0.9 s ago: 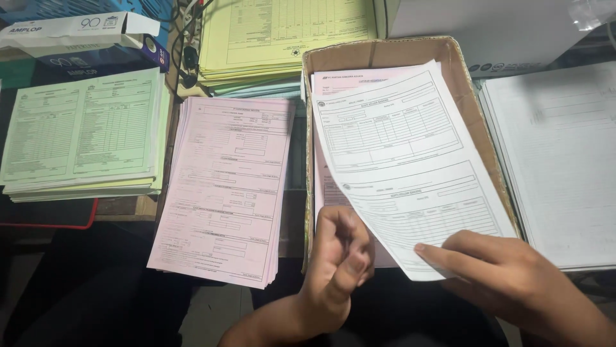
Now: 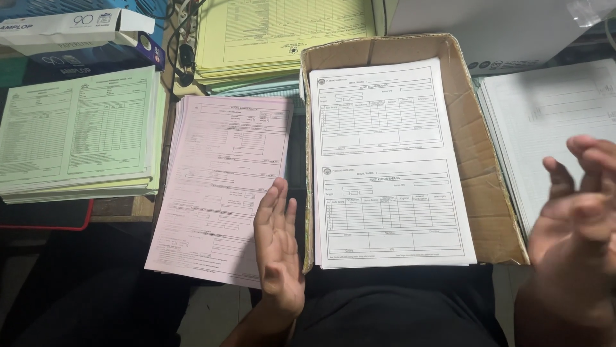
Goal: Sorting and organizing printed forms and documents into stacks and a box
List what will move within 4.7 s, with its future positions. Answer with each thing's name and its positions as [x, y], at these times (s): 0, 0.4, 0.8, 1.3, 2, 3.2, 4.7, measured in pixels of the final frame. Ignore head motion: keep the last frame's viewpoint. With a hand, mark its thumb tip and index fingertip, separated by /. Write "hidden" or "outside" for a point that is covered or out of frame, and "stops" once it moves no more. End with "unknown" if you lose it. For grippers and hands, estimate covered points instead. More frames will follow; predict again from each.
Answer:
pale pink printed form: [221, 188] [221, 188] [221, 188] [221, 188] [221, 188] [215, 182] [380, 167]
white sheet with faint print: [558, 149] [558, 149] [558, 149] [558, 149] [595, 143] [562, 156] [510, 180]
left hand: [272, 267]/[274, 194] [282, 259]/[300, 175] [310, 243]/[312, 171] [297, 230]/[290, 214] [286, 233]/[268, 210] [256, 219]/[252, 221] [449, 310]/[441, 213]
right hand: [574, 211]/[581, 161] [544, 193]/[488, 138] [508, 182]/[472, 143] [518, 191]/[546, 180] [550, 182]/[554, 169] [543, 172]/[551, 168] [527, 208]/[516, 205]

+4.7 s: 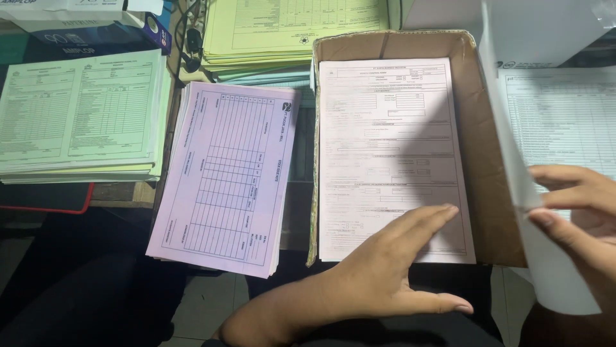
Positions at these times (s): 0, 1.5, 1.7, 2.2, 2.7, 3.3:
white sheet with faint print: [525, 178] [403, 169] [394, 159] stops
white form with dense table: [568, 135] [568, 135] [568, 135] [568, 135] [568, 135] [581, 151]
purple-pink form with blue table: [225, 177] [225, 177] [225, 177] [225, 177] [225, 177] [237, 173]
left hand: [459, 305]/[452, 208] [369, 313]/[317, 204] [334, 292]/[297, 204] [326, 242]/[309, 168] [287, 202]/[271, 180] [274, 215]/[266, 194]
right hand: [537, 207]/[526, 204] [406, 299]/[377, 261] [397, 270]/[377, 227] [562, 202]/[549, 153] [525, 172]/[550, 158] [544, 185]/[543, 177]

